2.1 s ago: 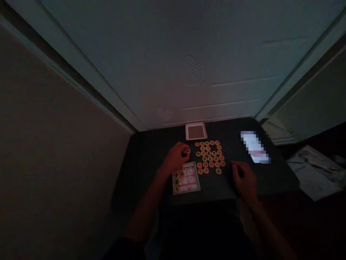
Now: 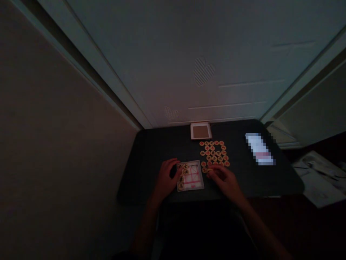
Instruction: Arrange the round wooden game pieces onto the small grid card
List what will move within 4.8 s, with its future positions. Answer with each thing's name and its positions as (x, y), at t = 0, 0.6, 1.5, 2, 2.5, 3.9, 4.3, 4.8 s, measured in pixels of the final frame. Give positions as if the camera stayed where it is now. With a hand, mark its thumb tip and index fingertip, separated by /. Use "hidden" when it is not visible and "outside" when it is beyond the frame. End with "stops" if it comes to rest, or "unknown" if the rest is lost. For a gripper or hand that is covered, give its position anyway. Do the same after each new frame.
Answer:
round wooden game piece: (209, 170) (203, 171) (198, 172) (187, 174) (187, 177) stops
left hand: (180, 169)/(180, 163) (177, 177)/(180, 168) (176, 178)/(182, 169) (178, 178)/(181, 168) stops
right hand: (210, 173)/(209, 169) (204, 175)/(202, 170) (199, 175)/(197, 174) (191, 177)/(185, 175) (188, 180)/(186, 179) (189, 182)/(185, 176) (190, 181)/(185, 176) (192, 183)/(182, 173)

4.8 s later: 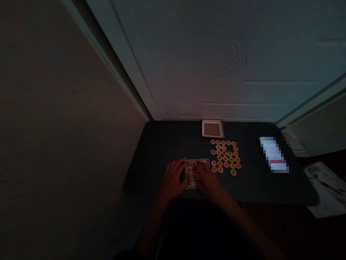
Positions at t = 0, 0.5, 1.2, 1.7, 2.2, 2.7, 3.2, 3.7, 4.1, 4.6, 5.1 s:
left hand: (187, 174)/(190, 164) (187, 174)/(191, 164) (187, 174)/(190, 164) (187, 174)/(191, 164) (186, 173)/(191, 164) (185, 172)/(191, 164) (185, 173)/(192, 164) (185, 173)/(192, 163) (185, 171)/(191, 163) (207, 150)/(210, 147) (212, 153)/(212, 149)
right hand: (200, 180)/(191, 169) (196, 180)/(190, 169) (198, 179)/(192, 173) (200, 174)/(193, 169) (201, 174)/(194, 169) (202, 174)/(192, 168) (203, 173)/(193, 166) (221, 175)/(215, 170) (253, 170)/(250, 166) stops

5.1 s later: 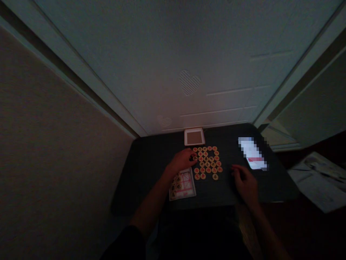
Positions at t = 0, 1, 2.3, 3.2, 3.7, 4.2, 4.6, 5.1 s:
round wooden game piece: (195, 159) (169, 157) (174, 180) (180, 179) (182, 182) (181, 191) (181, 191) (192, 173)
left hand: (196, 161)/(196, 157) (168, 151)/(171, 152) (176, 185)/(177, 177) (177, 180)/(179, 180) (172, 186)/(174, 180) stops
right hand: (235, 170)/(233, 167) (235, 171)/(233, 168) (186, 184)/(183, 179) (180, 183)/(181, 178) (183, 183)/(180, 182) (182, 192)/(179, 192) (182, 192)/(180, 192) (193, 175)/(193, 172)

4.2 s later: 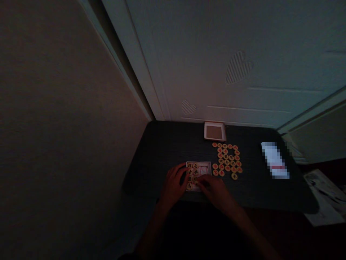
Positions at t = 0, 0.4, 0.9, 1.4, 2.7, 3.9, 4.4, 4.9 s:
round wooden game piece: (197, 182) (197, 183) (213, 167) (221, 182) (246, 177) stops
round wooden game piece: (234, 176) (234, 176) (234, 176) (234, 176) (234, 176) (234, 176) (234, 176) (230, 184)
left hand: (188, 176)/(190, 170) (188, 176)/(190, 170) (187, 176)/(190, 170) (187, 175)/(189, 170) (185, 174)/(188, 169) (182, 171)/(184, 165) stops
right hand: (199, 184)/(195, 182) (198, 184)/(196, 183) (214, 169)/(213, 166) (222, 182)/(221, 182) (246, 176)/(245, 176) (246, 178)/(245, 175) (244, 180)/(244, 174) (232, 191)/(228, 185)

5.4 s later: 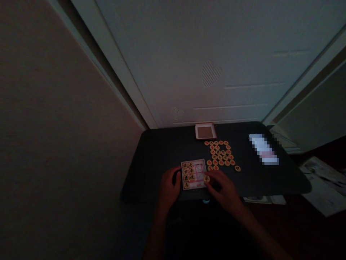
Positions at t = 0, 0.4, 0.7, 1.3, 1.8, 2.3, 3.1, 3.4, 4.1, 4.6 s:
round wooden game piece: (207, 178) (204, 175) (202, 175) (199, 176) (194, 181) stops
right hand: (207, 183)/(204, 176) (203, 179)/(201, 173) (201, 177)/(199, 176) (200, 178)/(196, 175) (194, 181)/(191, 181) (194, 183)/(191, 183) (199, 182)/(193, 180) (200, 187)/(190, 187) (242, 172)/(239, 168) (237, 173)/(237, 168)

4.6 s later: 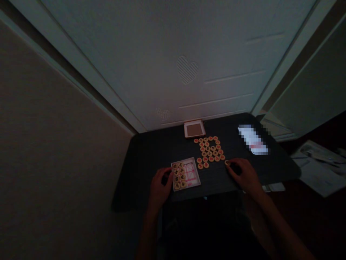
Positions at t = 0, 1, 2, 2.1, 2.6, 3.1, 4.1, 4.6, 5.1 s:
round wooden game piece: (208, 149) (208, 149) (207, 148) (207, 148) (208, 147) (200, 143) (186, 151) (194, 157) (187, 159)
left hand: (172, 173)/(172, 169) (202, 148)/(205, 147) (207, 148)/(207, 149) (207, 148)/(207, 149) (208, 147)/(206, 149) (204, 147)/(204, 140) (187, 153)/(186, 151) (193, 160)/(195, 157) (178, 157)/(180, 154)
right hand: (228, 167)/(228, 163) (231, 166)/(228, 163) (231, 166)/(229, 164) (231, 166)/(229, 164) (231, 166)/(229, 164) (231, 166)/(229, 164) (233, 165)/(231, 162) (205, 163)/(203, 157) (189, 160)/(187, 157)

